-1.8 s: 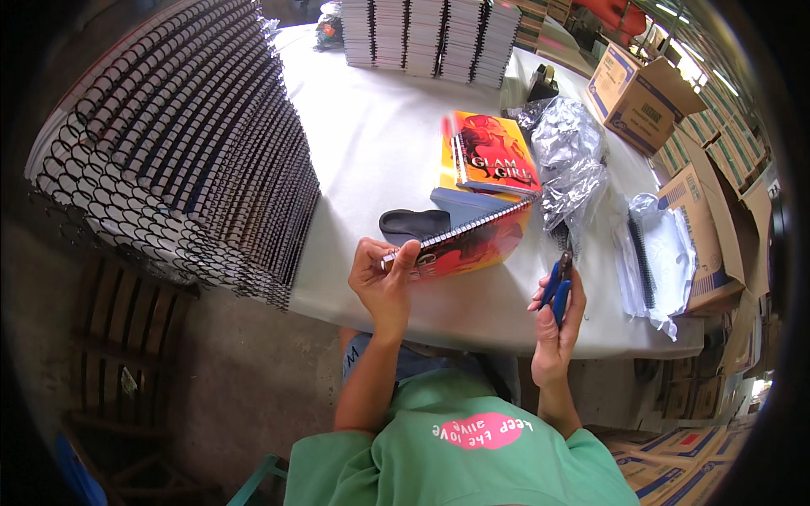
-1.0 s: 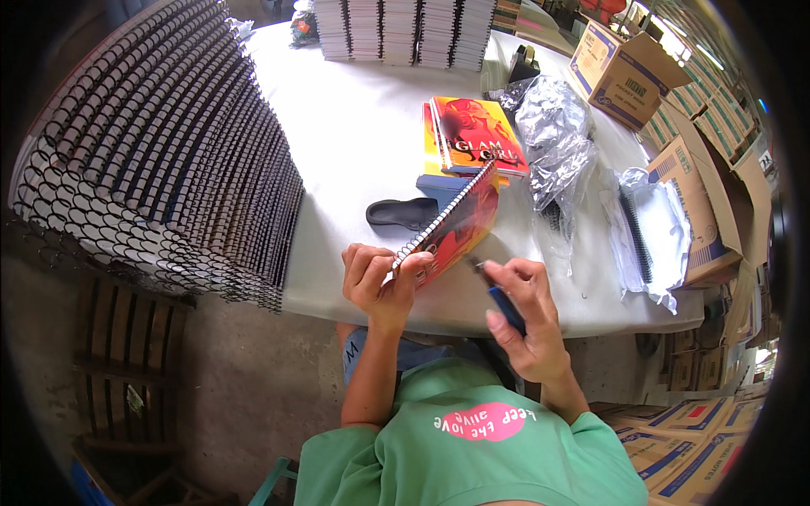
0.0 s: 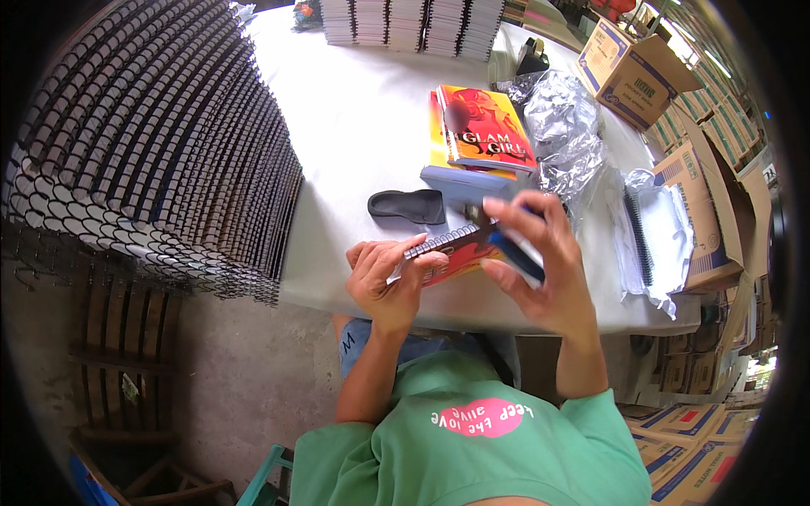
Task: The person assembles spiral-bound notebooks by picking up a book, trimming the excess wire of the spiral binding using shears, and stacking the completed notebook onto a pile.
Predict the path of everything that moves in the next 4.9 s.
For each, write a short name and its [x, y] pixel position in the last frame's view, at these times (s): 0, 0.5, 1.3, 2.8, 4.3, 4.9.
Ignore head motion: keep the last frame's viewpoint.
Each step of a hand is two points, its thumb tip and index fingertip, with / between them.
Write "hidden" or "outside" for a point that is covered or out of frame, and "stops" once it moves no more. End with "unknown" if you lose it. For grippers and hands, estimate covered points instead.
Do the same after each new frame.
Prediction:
red and yellow Glam Girl notebook: [456, 254] [457, 216] [474, 228] [72, 71] hidden hidden
red and yellow Glam Girl notebook: [486, 126] [486, 126] [486, 126] [486, 126] [480, 110] [470, 263]
blue-handled wire cutters: [506, 243] [493, 281] [518, 268] [530, 270] stops
left hand: [437, 254]/[422, 240] [449, 248]/[433, 246] [369, 214]/[334, 187] unknown
right hand: [491, 266]/[491, 212] [493, 314]/[488, 265] [508, 296]/[524, 253] outside [582, 182]/[587, 147] [650, 215]/[655, 211]

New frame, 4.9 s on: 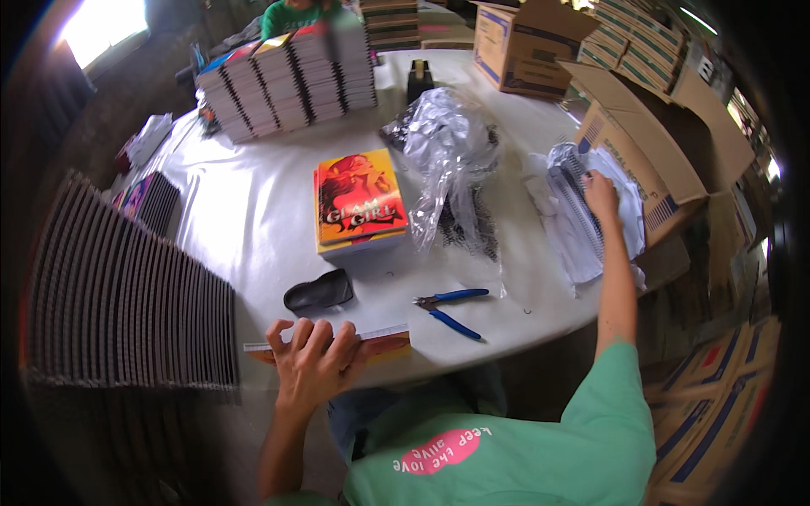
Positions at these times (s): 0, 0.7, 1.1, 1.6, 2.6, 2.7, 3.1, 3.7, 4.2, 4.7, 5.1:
red and yellow Glam Girl notebook: [344, 345] [320, 351] [313, 351] [313, 347] [278, 355] [278, 360] [285, 367] [280, 364] [281, 362] [302, 358] [305, 359]
black rubber sole pad: [319, 292] [319, 292] [319, 292] [319, 292] [319, 292] [319, 292] [337, 263] [382, 335] [337, 293] [396, 285] [349, 278]
black spiral binding coil: [580, 183] [489, 281] [439, 306] [454, 299] [398, 308] [398, 338] [414, 347] [402, 350] [390, 331] [385, 328] [378, 330]
left hand: [362, 341]/[346, 330] [401, 334]/[341, 330] [400, 320]/[360, 320] [405, 328]/[368, 321] [361, 336]/[331, 336] [362, 352]/[331, 350] [369, 350]/[325, 350] [368, 351]/[327, 352] [346, 348]/[284, 332] [350, 340]/[301, 333] [344, 342]/[287, 332]
right hand: [586, 186]/[591, 178] [451, 291]/[432, 268] [417, 316]/[397, 302] [421, 315]/[410, 313] [362, 293]/[347, 278] [352, 296]/[325, 271] [352, 272]/[330, 258] [378, 312]/[355, 314] [355, 305]/[333, 304] [359, 297]/[337, 298] [342, 297]/[320, 297]

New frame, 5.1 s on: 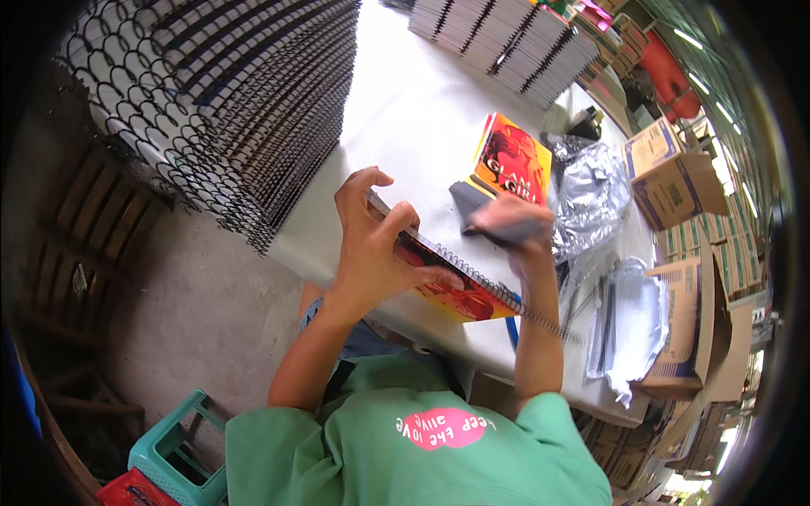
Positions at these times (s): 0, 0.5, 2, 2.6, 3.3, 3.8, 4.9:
red and yellow Glam Girl notebook: [440, 272] [437, 269] [445, 212] [460, 216] [440, 229] [580, 129] hidden
blue-handled wire cutters: [513, 323] hidden [512, 312] [479, 282] [473, 300] [489, 312] [489, 312]
black rubber sole pad: [509, 229] [490, 261] [436, 197] stops
black spiral binding coil: [501, 291] [487, 292] [445, 199] [461, 200] [446, 186] outside hidden
left hand: [448, 276]/[406, 227] [443, 273]/[397, 210] [387, 223]/[378, 206] [403, 239]/[406, 207] [366, 209]/[315, 160] unknown
right hand: [474, 236]/[461, 221] [458, 234]/[446, 219] [496, 328]/[522, 302] [444, 308]/[456, 261] [456, 322]/[471, 283] [623, 154]/[631, 109] [498, 27]/[504, 13]

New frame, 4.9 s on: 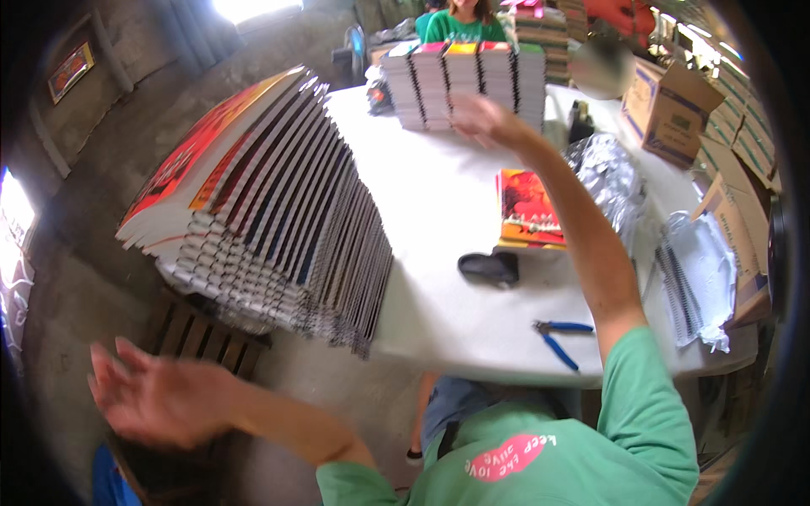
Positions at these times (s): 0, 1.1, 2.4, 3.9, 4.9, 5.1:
red and yellow Glam Girl notebook: [529, 206] [510, 300] [480, 321] [476, 316] [472, 325] [468, 325]
black rubber sole pad: [489, 267] [489, 267] [489, 267] [489, 267] [490, 266] [563, 265]
black spiral binding coil: hidden hidden hidden [589, 317] [582, 371] [573, 348]
left hand: [128, 428]/[103, 367] [476, 309]/[481, 290] [528, 336]/[509, 310] [549, 323]/[517, 317] [535, 351]/[514, 327] [536, 343]/[509, 327]
right hand: [453, 117]/[453, 95] [656, 270]/[661, 260] [581, 325]/[574, 290] [567, 322]/[553, 310] [506, 281]/[486, 255] [541, 283]/[528, 264]

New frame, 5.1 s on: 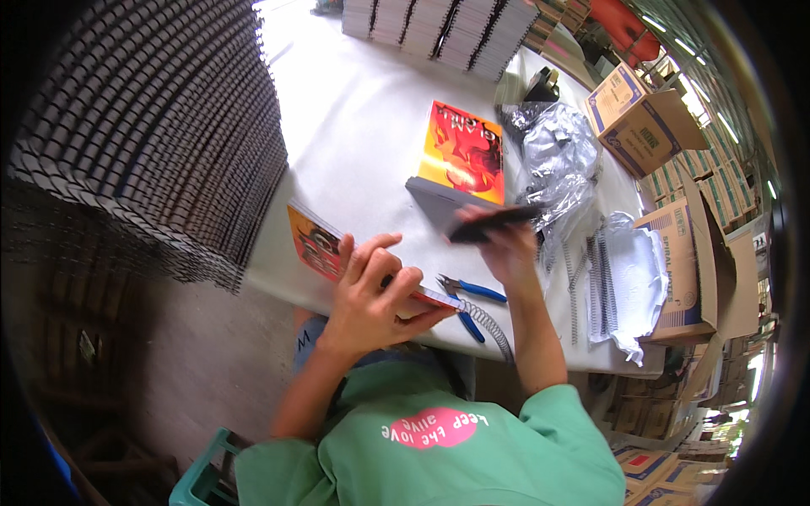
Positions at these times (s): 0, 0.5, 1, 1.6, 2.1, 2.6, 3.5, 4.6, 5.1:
red and yellow Glam Girl notebook: [364, 268] [368, 263] [367, 260] [368, 279] [380, 262] [372, 254] [377, 273] [377, 253] [374, 253]
black rubber sole pad: [496, 223] [516, 315] [451, 265] [501, 271] [498, 235] [431, 235] [461, 281] [438, 191] [438, 191]
black spiral binding coil: [492, 326] [484, 320] [492, 317] [472, 290] [500, 284] [465, 228] [495, 319] [480, 246] [490, 256]
left hand: [446, 308]/[417, 283] [451, 306]/[410, 287] [450, 308]/[424, 267] [414, 281]/[363, 244] [414, 274]/[389, 236] [412, 259]/[403, 241] [408, 291]/[369, 262] [407, 262]/[386, 243] [410, 263]/[387, 249]
right hand: [464, 236]/[454, 210] [477, 277]/[469, 273] [468, 274]/[456, 269] [481, 261]/[474, 250] [495, 250]/[489, 217] [431, 263]/[450, 245] [457, 280]/[453, 272] [438, 248]/[439, 231] [414, 265]/[435, 261]

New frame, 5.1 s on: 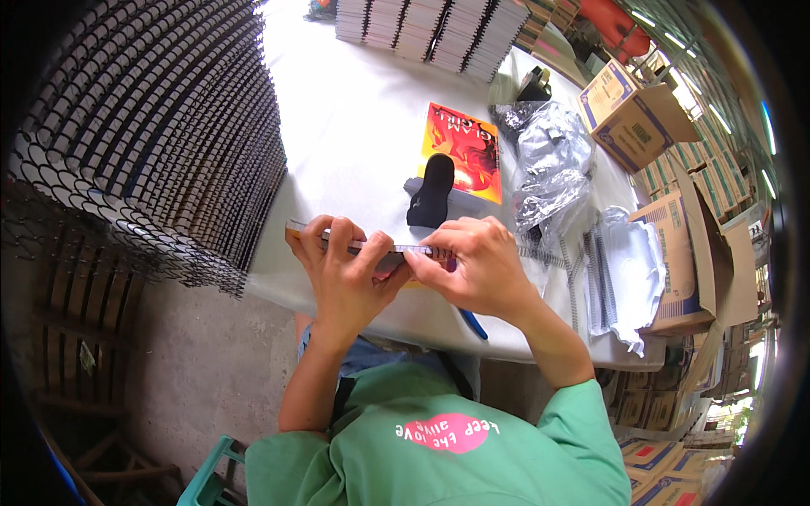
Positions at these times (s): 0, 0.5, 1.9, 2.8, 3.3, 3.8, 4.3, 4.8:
red and yellow Glam Girl notebook: [373, 254] [379, 280] [407, 266] [401, 272] [402, 264] [389, 219] [404, 214] [389, 240]
black rubber sole pad: [433, 191] [428, 193] [445, 206] [406, 183] [395, 176] [365, 206] stops
black spiral binding coil: [487, 250] [476, 320] [469, 274] [427, 260] [419, 251] [386, 208] [405, 206] [393, 205]
left hand: [408, 262]/[385, 249] [401, 299]/[370, 264] [404, 267]/[358, 229] [382, 254]/[318, 197] [356, 236]/[320, 215] [345, 249]/[331, 228] [361, 266]/[367, 227] [325, 246]/[300, 220]
right hand: [413, 262]/[433, 259] [453, 200]/[421, 194] [428, 222]/[413, 208] [392, 208]/[375, 191] [411, 205]/[401, 175] [461, 324]/[465, 292] [410, 326]/[405, 288] [448, 313]/[452, 276]

